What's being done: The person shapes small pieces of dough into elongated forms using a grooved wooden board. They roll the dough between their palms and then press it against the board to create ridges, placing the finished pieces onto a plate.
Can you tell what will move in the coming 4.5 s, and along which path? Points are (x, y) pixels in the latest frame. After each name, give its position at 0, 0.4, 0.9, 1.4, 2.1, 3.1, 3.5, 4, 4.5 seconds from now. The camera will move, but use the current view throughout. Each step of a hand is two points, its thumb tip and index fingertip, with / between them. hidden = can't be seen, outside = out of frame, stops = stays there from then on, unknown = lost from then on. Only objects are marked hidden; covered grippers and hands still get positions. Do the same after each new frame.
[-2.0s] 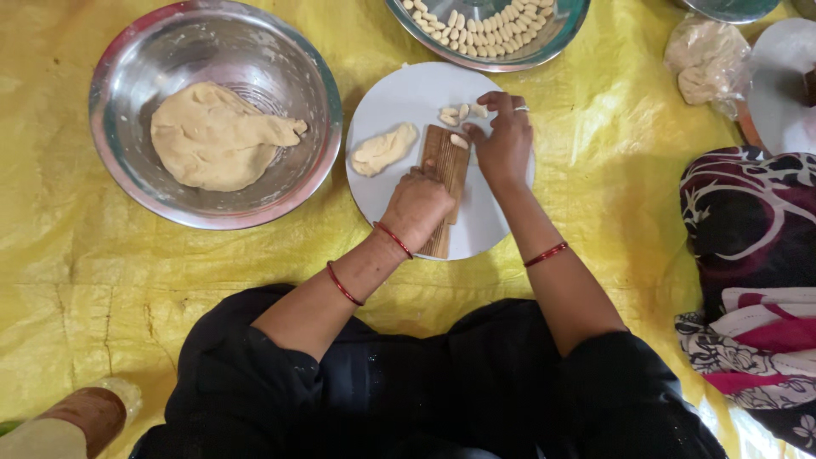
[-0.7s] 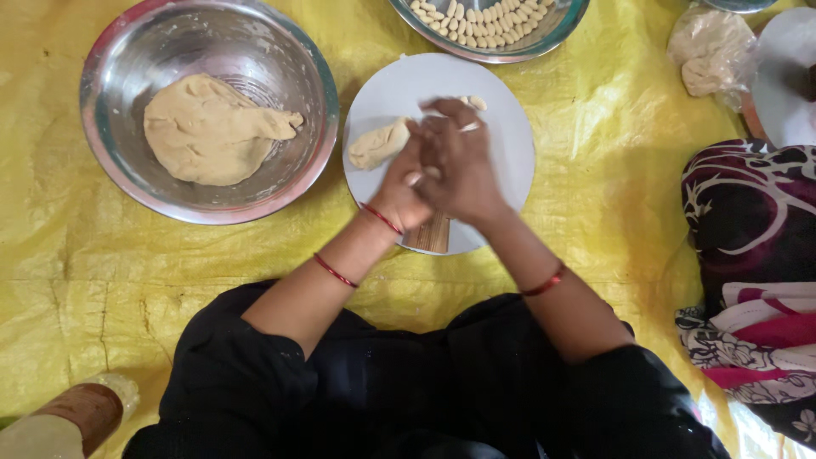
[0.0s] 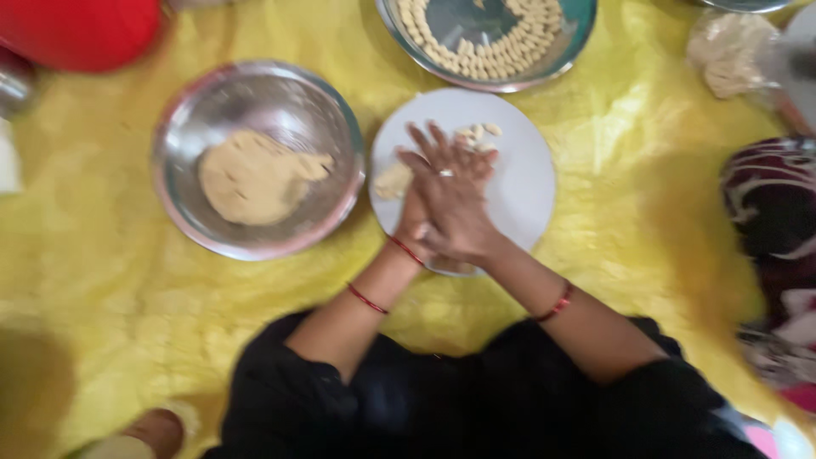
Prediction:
grooved wooden board: (524, 161) (524, 161) (524, 161) (524, 161) (524, 161) (524, 161) (524, 161) (479, 205) (462, 203)
small ridged dough piece: hidden hidden hidden hidden hidden (425, 196) (485, 148) (456, 192) (458, 178)
left hand: (433, 158)/(461, 134) (451, 174)/(486, 157) (431, 169)/(483, 158) (440, 146)/(483, 128) (429, 140)/(480, 131) (386, 124)/(455, 117) (455, 181)/(442, 158) (448, 231)/(432, 166) (447, 237)/(428, 201)
right hand: (408, 222)/(402, 148) (449, 264)/(438, 188) (418, 249)/(407, 167) (415, 222)/(404, 138) (406, 204)/(403, 124) (445, 206)/(444, 178) (480, 160)/(486, 147) (453, 197)/(460, 188) (456, 185)/(476, 151)

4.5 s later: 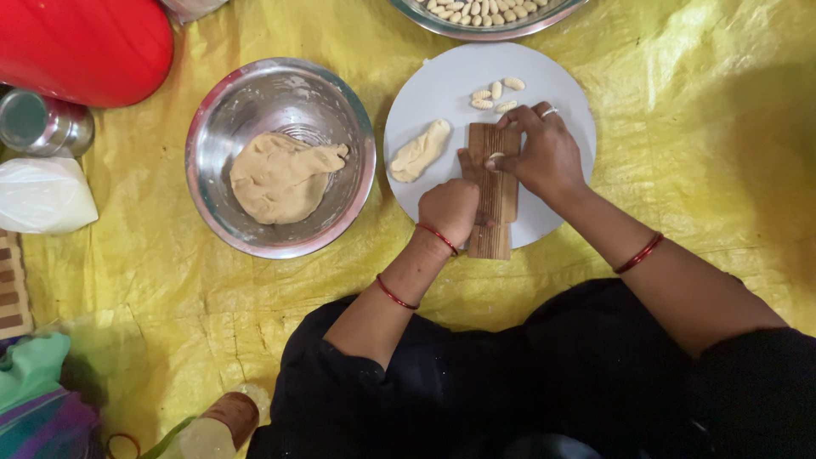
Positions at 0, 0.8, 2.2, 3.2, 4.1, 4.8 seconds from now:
elongated lump of dough: (420, 150) (420, 150) (484, 186) (551, 358) (526, 325) (518, 344)
small ridged dough piece: (495, 159) (517, 121) stops
left hand: (493, 224)/(467, 189) (495, 222)/(460, 155) (462, 164)/(463, 157) (554, 232)/(540, 249) (532, 212)/(520, 224) (537, 213)/(512, 234)
right hand: (491, 169)/(507, 127) (514, 108)/(531, 89) (582, 241)/(578, 213) (556, 234)/(547, 218) (538, 221)/(533, 206) (548, 235)/(540, 224)

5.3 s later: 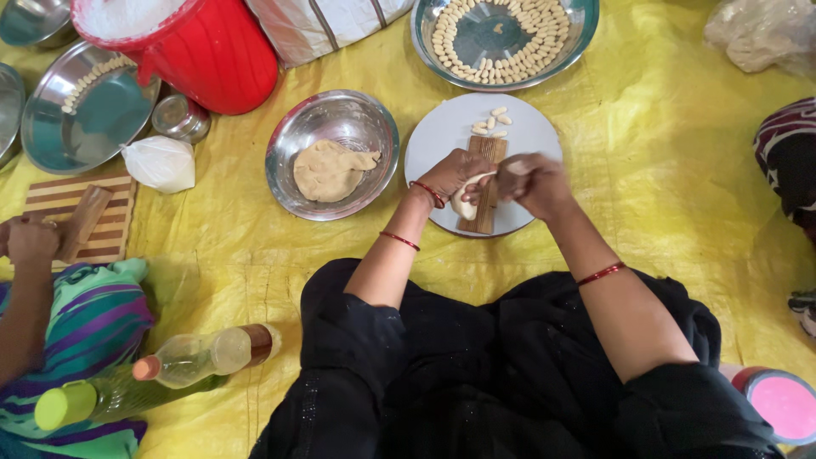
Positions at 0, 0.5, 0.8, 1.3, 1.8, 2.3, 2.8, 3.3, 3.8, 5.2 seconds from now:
elongated lump of dough: (463, 200) (447, 200) (463, 208) (494, 167) (531, 177) (483, 152) (492, 151) hidden hidden (447, 211)
small dough piece: (516, 167) (534, 165) (529, 160) (527, 159) (525, 158) stops
left hand: (488, 164)/(482, 178) (428, 153)/(444, 166) (446, 159)/(463, 172) (479, 156)/(492, 137) (506, 180)/(504, 154) (460, 122)/(484, 101) (511, 144)/(475, 111) (513, 161)/(499, 139) (525, 177)/(509, 141) (498, 166)/(491, 185)
right hand: (538, 159)/(535, 171) (534, 162)/(535, 165) (527, 163)/(538, 166) (501, 130)/(497, 105) (501, 148)/(499, 100) (548, 130)/(487, 103) (513, 139)/(487, 106) (546, 114)/(510, 103) (542, 121)/(505, 120) (498, 176)/(496, 168)

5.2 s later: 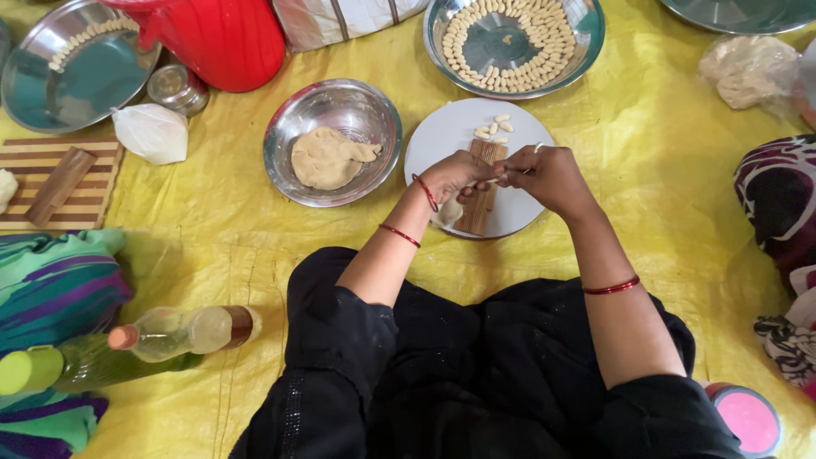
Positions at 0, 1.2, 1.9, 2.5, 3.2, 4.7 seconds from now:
small dough piece: hidden (571, 141) (532, 167) hidden hidden hidden
left hand: (504, 169)/(494, 187) (476, 146)/(469, 162) (497, 161)/(495, 181) (505, 176)/(506, 182) (505, 175)/(491, 187) (492, 157)/(483, 174)
right hand: (504, 179)/(503, 171) (563, 149)/(555, 164) (531, 171)/(545, 180) (494, 194)/(491, 167) (504, 186)/(501, 168) (538, 161)/(541, 170)

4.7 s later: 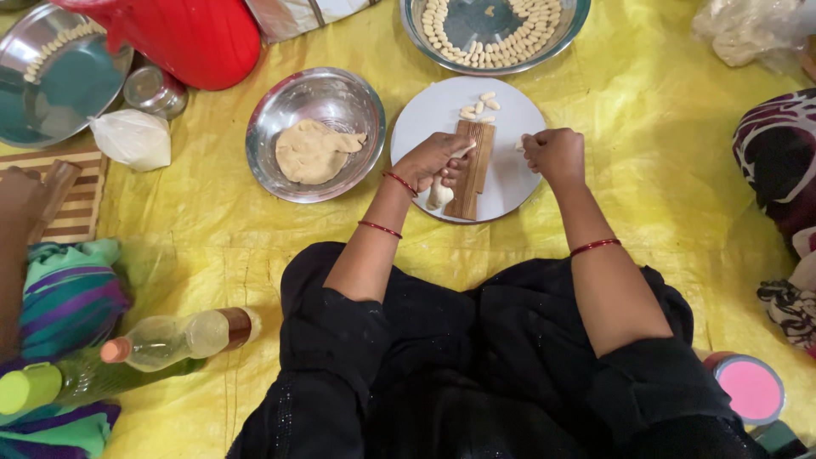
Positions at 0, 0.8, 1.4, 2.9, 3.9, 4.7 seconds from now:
left hand: (475, 140)/(467, 158) (480, 153)/(481, 162) (483, 161)/(471, 175) (459, 140)/(458, 159) (483, 156)/(480, 180) (475, 165)/(461, 179)
right hand: (525, 140)/(528, 150) (474, 167)/(479, 158) (482, 171)/(479, 158) (515, 149)/(515, 140) (480, 163)/(479, 148) (477, 174)/(478, 174)

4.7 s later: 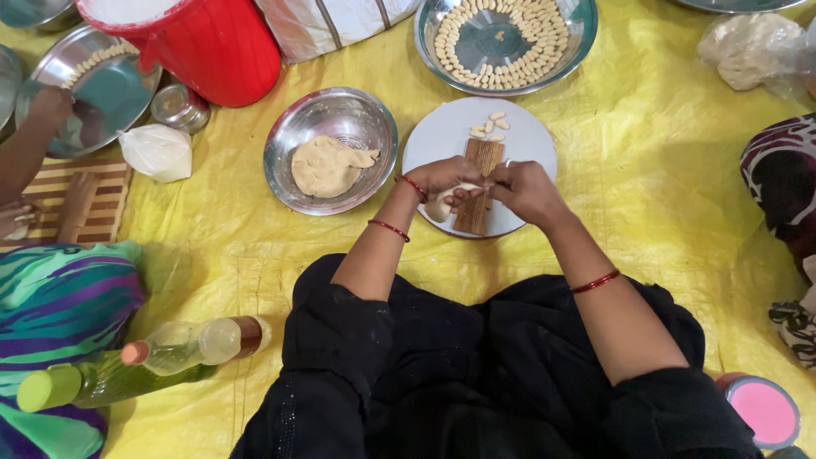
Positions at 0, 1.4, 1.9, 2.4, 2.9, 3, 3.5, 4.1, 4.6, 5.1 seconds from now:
elongated lump of dough: (441, 207) (453, 210) (451, 207) (440, 205) (440, 205) (441, 206) (454, 154) (451, 206) (450, 216) (444, 216)
left hand: (489, 181)/(474, 193) (496, 175)/(491, 184) (493, 176)/(490, 189) (496, 177)/(482, 193) (492, 183)/(480, 193) (492, 184)/(480, 195) (451, 144)/(457, 160) (486, 171)/(485, 145) (501, 178)/(495, 199) (501, 189)/(483, 204)
right hand: (490, 189)/(491, 189) (489, 189)/(490, 171) (494, 183)/(488, 168) (492, 187)/(488, 176) (494, 189)/(488, 173) (494, 190)/(494, 183) (566, 149)/(553, 161) (516, 169)/(514, 158) (497, 183)/(499, 179) (495, 195)/(496, 191)

